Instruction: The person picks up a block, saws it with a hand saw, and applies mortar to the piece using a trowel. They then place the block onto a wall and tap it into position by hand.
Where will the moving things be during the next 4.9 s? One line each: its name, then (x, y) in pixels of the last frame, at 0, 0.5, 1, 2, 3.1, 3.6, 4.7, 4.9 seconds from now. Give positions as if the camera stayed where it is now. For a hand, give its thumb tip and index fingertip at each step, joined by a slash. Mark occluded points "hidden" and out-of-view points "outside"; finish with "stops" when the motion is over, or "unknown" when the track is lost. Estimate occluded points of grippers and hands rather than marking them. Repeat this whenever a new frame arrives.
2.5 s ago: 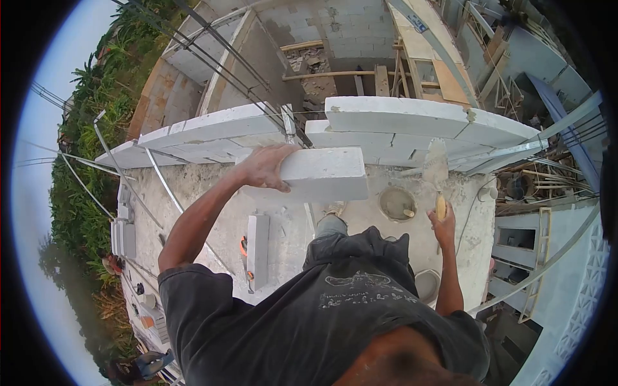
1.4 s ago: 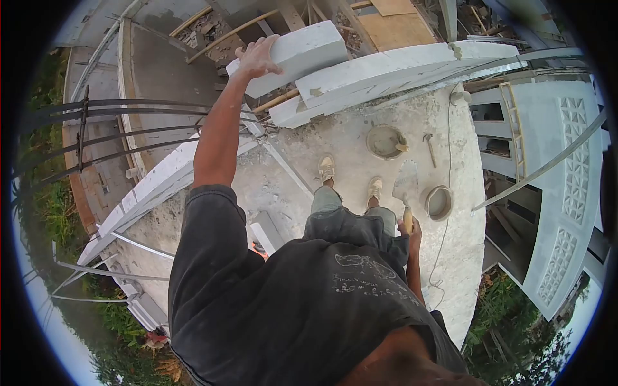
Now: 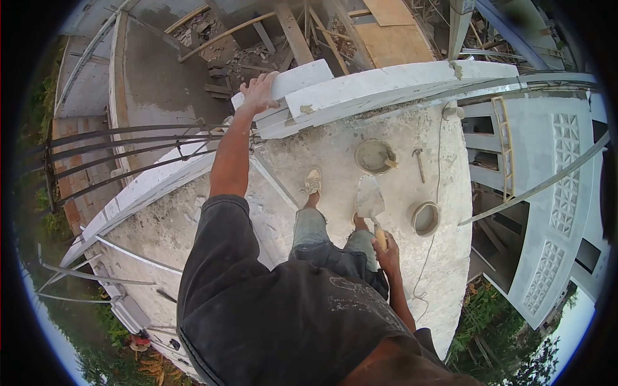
large light-grey concrete block: (288, 85) (284, 77) (281, 84) (279, 87) (278, 87) (278, 88) (272, 42) (294, 18)
trowel with wooden handle: (374, 212) (343, 193) (336, 192) (299, 144) (307, 144) (308, 144) (369, 211) (376, 197)
left hand: (276, 109)/(277, 75) (273, 98)/(272, 64) (270, 104)/(269, 71) (271, 104)/(273, 72) (270, 105)/(272, 72) (270, 106)/(273, 74) (262, 57)/(266, 17) (279, 37)/outside
right hand: (373, 240)/(381, 232) (350, 220)/(357, 208) (339, 216)/(348, 201) (292, 137)/(293, 143) (301, 143)/(303, 147) (302, 144)/(303, 148) (374, 229)/(380, 220) (383, 215)/(388, 206)

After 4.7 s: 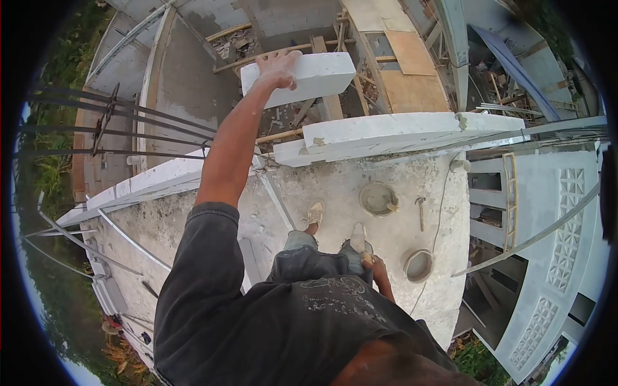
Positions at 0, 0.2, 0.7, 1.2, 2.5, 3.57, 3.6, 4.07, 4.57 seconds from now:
large light-grey concrete block: (299, 77) (318, 59) (304, 231) (349, 344) (409, 291) (348, 300) (348, 300) (353, 301) (353, 301)
trowel with wooden handle: (362, 246) (370, 232) (399, 224) (362, 196) (295, 308) (286, 295) stops
left hand: (289, 89)/(299, 54) (304, 76)/(318, 31) (313, 280)/(284, 246) (355, 353)/(339, 357) (411, 308)/(420, 313) (355, 309)/(353, 318) (355, 309)/(353, 318) (365, 301)/(372, 292) (369, 307)/(374, 291)
right hand: (362, 261)/(370, 254) (374, 249)/(379, 242) (412, 240)/(411, 234) (372, 213)/(372, 205) (302, 326)/(299, 325) (299, 283)/(296, 288) (300, 281)/(297, 286) (311, 295)/(309, 290) (340, 349)/(339, 351)

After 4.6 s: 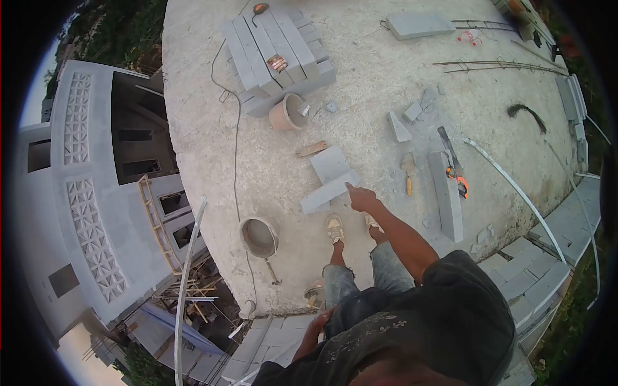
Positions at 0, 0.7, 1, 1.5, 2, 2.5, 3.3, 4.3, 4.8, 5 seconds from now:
small clear packet of white cigarettes: (303, 109) (303, 109) (303, 109) (303, 109) (303, 109) (303, 109) hidden outside (274, 44) (271, 52)
left hand: (336, 305)/(330, 302) (312, 308)/(304, 300) (290, 287)/(278, 278) (307, 277)/(297, 262) (236, 259)/(231, 254) (256, 221)/(243, 212) (238, 160)/(231, 155) (203, 156)/(204, 157) (212, 172)/(214, 176) (212, 163)/(215, 165)
right hand: (354, 206)/(350, 184) (376, 279)/(376, 270) (376, 269)/(374, 259) (392, 228)/(388, 213) (300, 213)/(297, 187) (317, 177)/(319, 165) (298, 113)/(304, 109) outside (245, 34)/(254, 30) (238, 44)/(250, 39)

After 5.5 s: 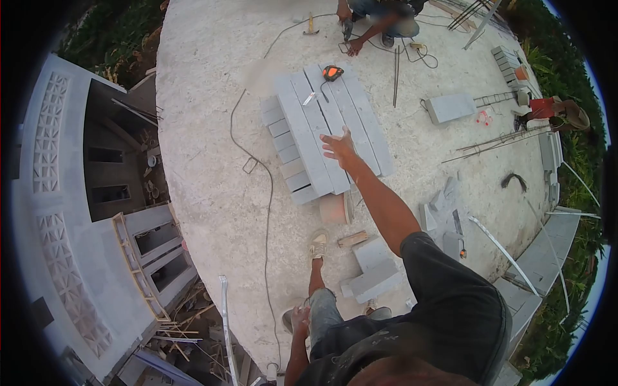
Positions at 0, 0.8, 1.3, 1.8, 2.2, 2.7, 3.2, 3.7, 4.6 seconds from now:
large light-grey concrete block: (378, 281) (378, 281) (378, 281) (378, 281) (378, 281) (378, 278) (403, 243) (395, 253) (370, 199)
red and orange cigarette box: (359, 169) (359, 169) (359, 169) (359, 169) (359, 169) (359, 169) (359, 169) (360, 174) (332, 95)
left hand: (310, 307)/(302, 303) (353, 337)/(343, 327) (353, 329)/(338, 314) (366, 337)/(347, 326) (360, 311)/(342, 297) (358, 312)/(338, 302) (357, 285)/(340, 270) (356, 172)/(371, 161) (298, 255)/(278, 252)
right hand: (321, 140)/(345, 132) (399, 340)/(398, 331) (403, 334)/(406, 324) (416, 336)/(416, 323) (402, 299)/(398, 291) (387, 279)/(383, 273) (421, 262)/(429, 242) (402, 273)/(416, 263) (402, 219)/(402, 199)

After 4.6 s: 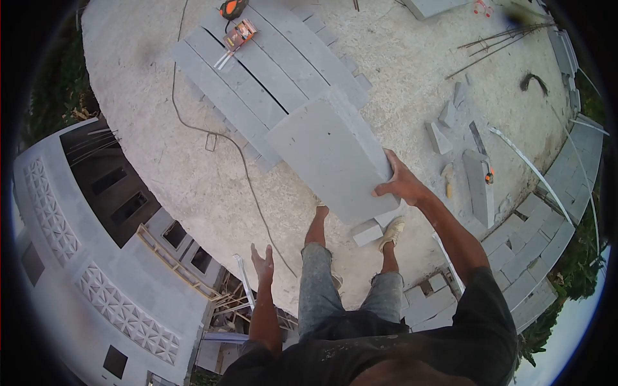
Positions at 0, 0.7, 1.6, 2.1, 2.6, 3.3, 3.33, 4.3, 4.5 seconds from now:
large light-grey concrete block: (333, 159) (305, 116) stops
hand saw with orange handle: (482, 150) (482, 150) (482, 150) (482, 150) (482, 150) (482, 150) (482, 150) (506, 164) (527, 182)
pink plastic bucket: hidden hidden (389, 197) (536, 144) (517, 84) stops
left hand: (270, 245)/(251, 244) (331, 256)/(313, 242) (344, 261)/(331, 248) (364, 292)/(342, 279) (381, 294)/(363, 272) (419, 285)/(400, 268) (425, 283)/(406, 267) (457, 254)/(439, 252) (448, 254)/(429, 248)
right hand: (377, 195)/(379, 152) (368, 187)/(374, 174) (400, 199)/(406, 197) (485, 217)/(498, 203) (439, 303)/(430, 297) (499, 241)/(500, 237) (503, 232)/(506, 227) (514, 185)/(513, 185) (525, 205)/(527, 204)

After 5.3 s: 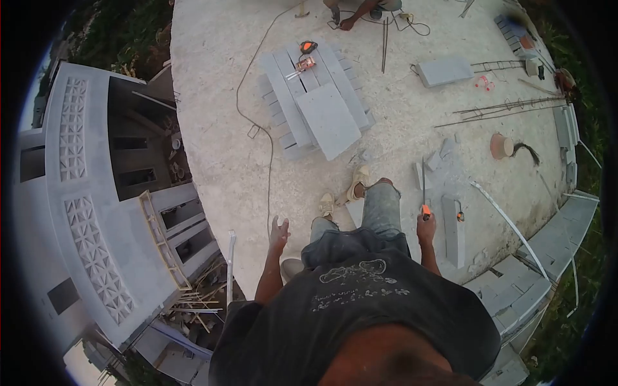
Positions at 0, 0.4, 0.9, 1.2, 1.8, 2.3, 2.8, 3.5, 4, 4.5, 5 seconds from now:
large light-grey concrete block: (328, 121) (328, 121) (328, 121) (328, 121) (328, 121) (334, 129) (345, 145) stops
hand saw with orange handle: (425, 191) (415, 181) (374, 214) (361, 224) (372, 167) (375, 158) (382, 174) (335, 169) (321, 153) stops
left hand: (287, 219)/(276, 218) (273, 199)/(259, 199) (225, 161)/(216, 154) (242, 134)/(233, 127) (307, 89)/(300, 82) (325, 108)/(319, 99) (348, 122)/(355, 109) (352, 129)/(360, 124) (358, 130)/(360, 122) stops
right hand: (420, 214)/(426, 214) (411, 195)/(415, 193) (363, 225)/(365, 226) (343, 233)/(345, 233) (335, 155)/(348, 169) (345, 151)/(353, 162) (353, 168)/(362, 177) (299, 161)/(299, 167) (289, 156)/(293, 160) (288, 155)/(288, 160) (297, 156)/(292, 161)

